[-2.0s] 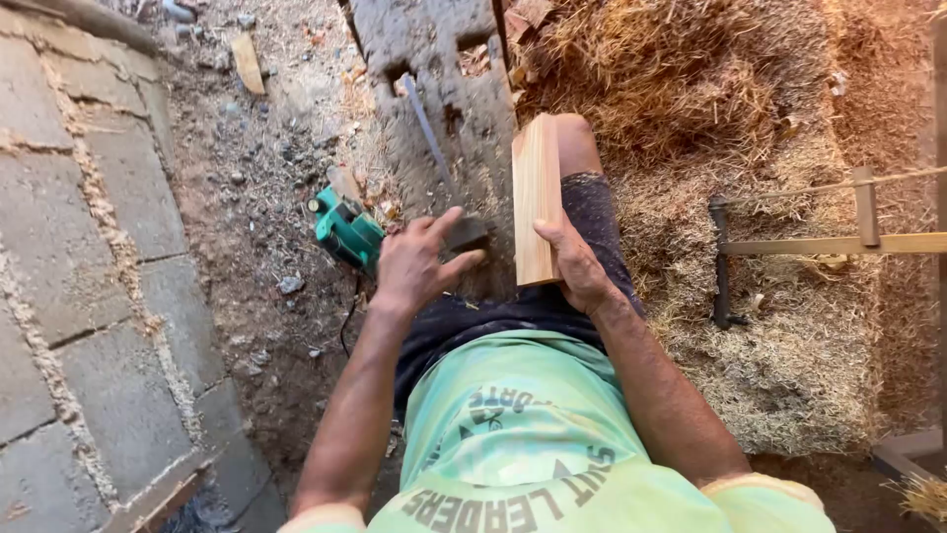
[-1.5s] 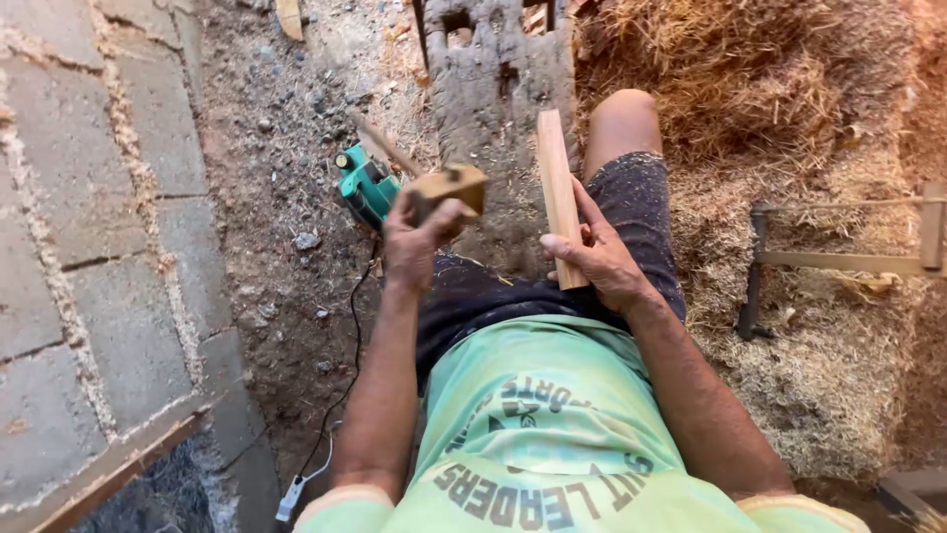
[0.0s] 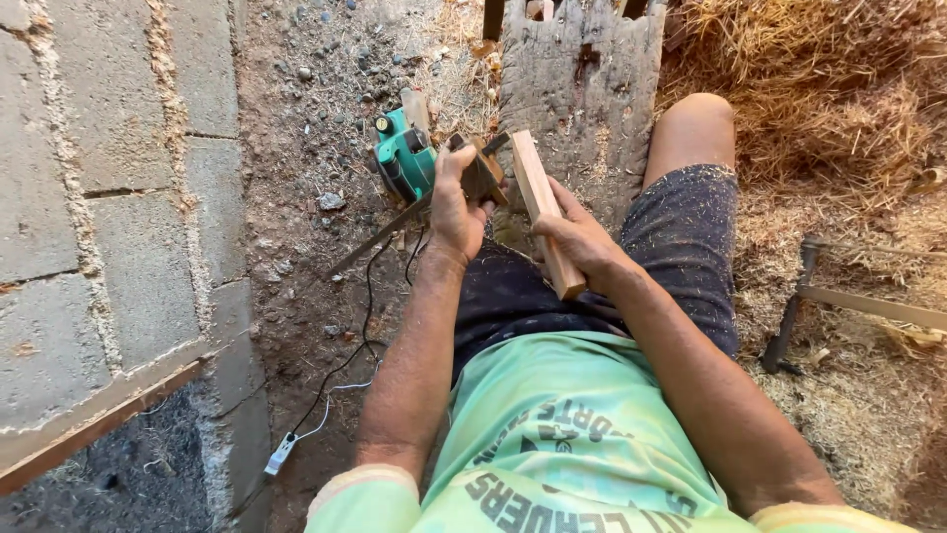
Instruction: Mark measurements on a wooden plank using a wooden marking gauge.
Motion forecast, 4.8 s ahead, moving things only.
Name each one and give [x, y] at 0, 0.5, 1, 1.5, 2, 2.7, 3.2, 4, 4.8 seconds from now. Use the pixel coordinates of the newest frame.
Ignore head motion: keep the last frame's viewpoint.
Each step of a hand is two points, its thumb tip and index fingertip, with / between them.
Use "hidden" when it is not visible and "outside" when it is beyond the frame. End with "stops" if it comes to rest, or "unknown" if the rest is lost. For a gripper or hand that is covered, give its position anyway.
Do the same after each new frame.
wooden marking gauge: [469, 172] [467, 160] [456, 179] [459, 174] [480, 178] [475, 172] [481, 173] [478, 161] [452, 112]
pale wooden plank: [546, 213] [545, 209] [539, 210] [534, 242] [529, 248] [525, 241] [527, 247] [526, 239] [542, 187]
left hand: [460, 148]/[468, 140] [480, 161]/[455, 126] [465, 201]/[449, 154] [471, 165]/[451, 132] [504, 176]/[460, 143] [501, 172]/[460, 138] [502, 168]/[464, 132] [501, 156]/[461, 124] [447, 94]/[411, 64]
right hand: [536, 229]/[535, 175] [536, 230]/[538, 164] [531, 240]/[546, 163] [524, 264]/[534, 196] [516, 274]/[529, 190] [514, 274]/[522, 192] [516, 281]/[528, 204] [518, 274]/[533, 194] [527, 224]/[560, 147]

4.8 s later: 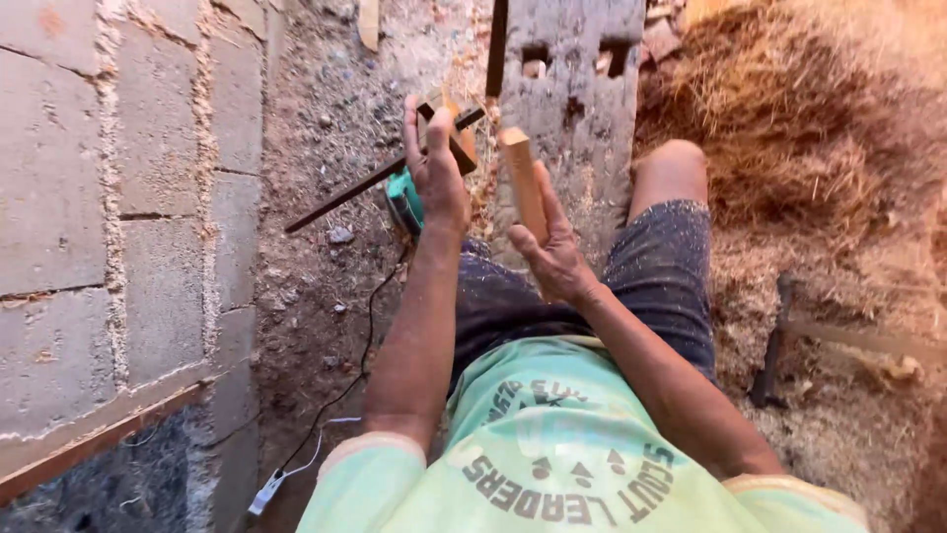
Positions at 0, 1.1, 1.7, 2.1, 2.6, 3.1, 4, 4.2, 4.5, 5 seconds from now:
wooden marking gauge: [447, 136] [481, 147] [478, 158] [482, 145] [488, 146] [493, 231] [523, 243] stops
pale wooden plank: [525, 200] [528, 192] [528, 194] [531, 194] [534, 206] [531, 219] [549, 212] [550, 207] stops
left hand: [443, 118]/[413, 97] [502, 140]/[459, 113] [505, 155]/[462, 123] [507, 142]/[460, 108] [511, 135]/[466, 103] [539, 244]/[464, 187] [543, 254]/[510, 213] [544, 265]/[511, 215] stops
right hand: [512, 231]/[541, 168] [554, 138]/[523, 146] [554, 153]/[526, 160] [559, 157]/[530, 159] [562, 173]/[534, 172] [551, 214]/[513, 207] [562, 210]/[522, 216] [562, 200]/[527, 209] stops

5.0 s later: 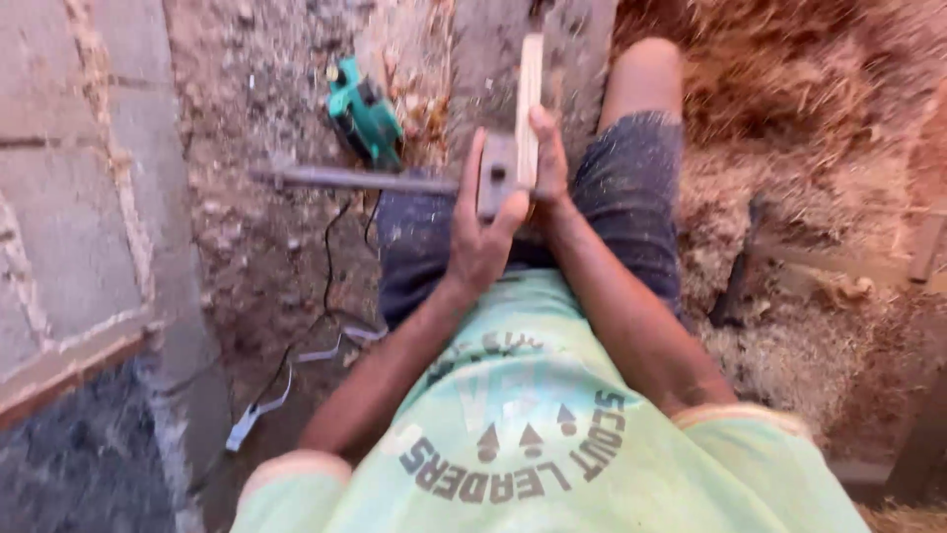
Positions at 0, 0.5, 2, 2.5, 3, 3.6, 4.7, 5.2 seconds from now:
wooden marking gauge: [496, 178] [493, 184] [500, 200] [425, 115] [426, 129] [433, 144] [395, 60] [451, 69]
pale wooden plank: [528, 116] [523, 120] [526, 122] [486, 200] [482, 207] [486, 196] [515, 104] [505, 88]
left hand: [513, 196]/[479, 135] [518, 203]/[474, 141] [523, 223]/[481, 157] [440, 104]/[398, 72] [445, 116]/[410, 91] [459, 145]/[412, 111] [396, 48]/[344, 3] [479, 71]/[422, 19]
right hand: [543, 113]/[493, 127] [537, 112]/[496, 129] [543, 111]/[505, 143] [478, 191]/[464, 171] [468, 229]/[458, 137] [469, 222]/[469, 143] [499, 118]/[506, 68] [538, 29]/[491, 26]

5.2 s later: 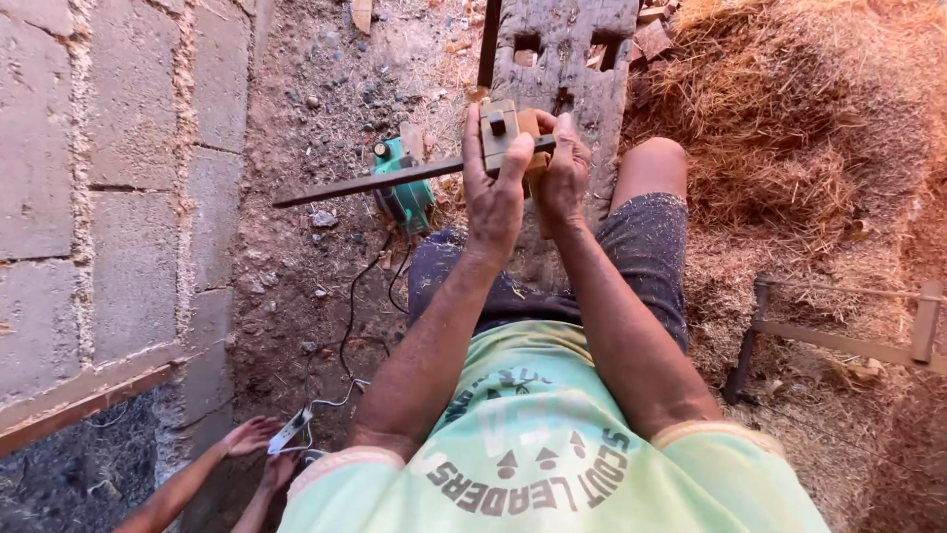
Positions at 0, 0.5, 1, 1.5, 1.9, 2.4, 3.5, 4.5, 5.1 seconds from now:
wooden marking gauge: [497, 141] [495, 130] [502, 136] [509, 156] [501, 119] [570, 254] [427, 233] [516, 215] [516, 171]
pale wooden plank: [537, 160] [539, 171] [541, 168] [543, 162] [542, 181] hidden [599, 191] [591, 144] [567, 162]
left hand: [521, 143]/[477, 103] [521, 130]/[475, 96] [532, 139]/[479, 98] [532, 168]/[485, 125] [536, 122]/[486, 83] [602, 277]/[542, 211] [429, 230]/[403, 201] [538, 225]/[499, 191] [524, 174]/[494, 145]
right hand: [568, 116]/[529, 112] [569, 124]/[537, 127] [572, 128]/[538, 125] [576, 133]/[541, 134] [574, 157]/[542, 151] [595, 239]/[566, 215] [621, 176]/[582, 186] [606, 124]/[572, 133] [582, 145]/[556, 138]

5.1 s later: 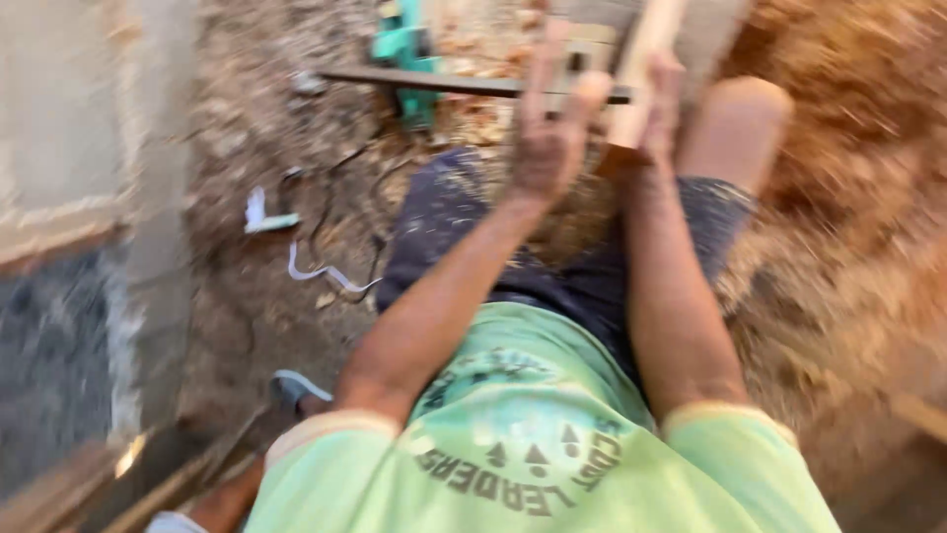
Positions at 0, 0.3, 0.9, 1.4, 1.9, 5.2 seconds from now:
wooden marking gauge: [577, 77] [622, 78] [636, 93] [629, 90] [641, 123] hidden
pale wooden plank: [639, 77] [645, 82] [669, 64] [656, 67] [651, 65] hidden
left hand: [586, 85]/[558, 29] [636, 94]/[613, 24] [651, 128]/[621, 45] [647, 122]/[620, 40] [667, 144]/[650, 59] unknown
right hand: [670, 59]/[634, 37] [675, 44]/[616, 37] [692, 50]/[621, 57] [678, 58]/[625, 56] [667, 56]/[638, 52] outside

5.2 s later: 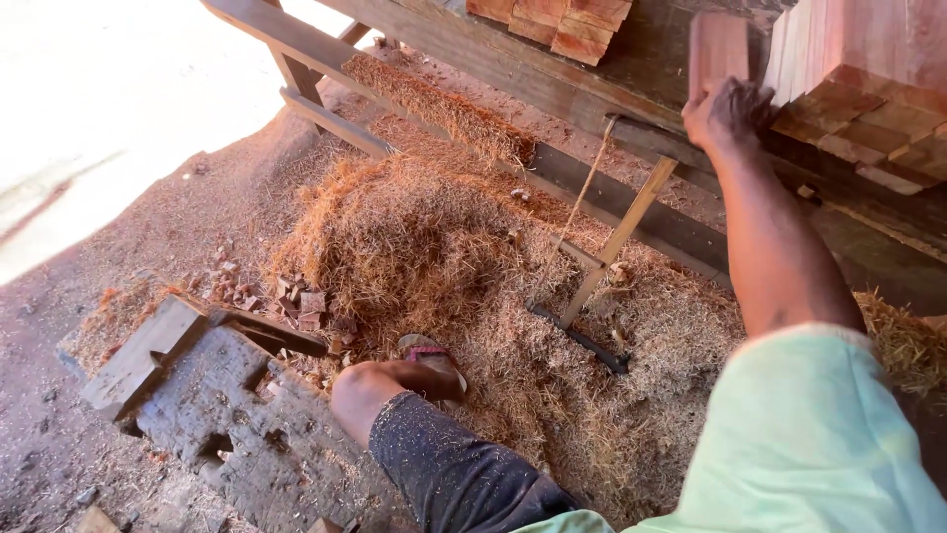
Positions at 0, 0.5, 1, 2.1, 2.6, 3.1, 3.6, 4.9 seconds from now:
reddish wooden plank: [718, 62] [711, 79] [413, 389] outside outside outside outside outside
right hand: [690, 103]/[713, 102] [736, 87]/[705, 99] [442, 406]/[390, 395] outside outside/[304, 532] outside/[306, 526] outside/[310, 528] [237, 532]/outside

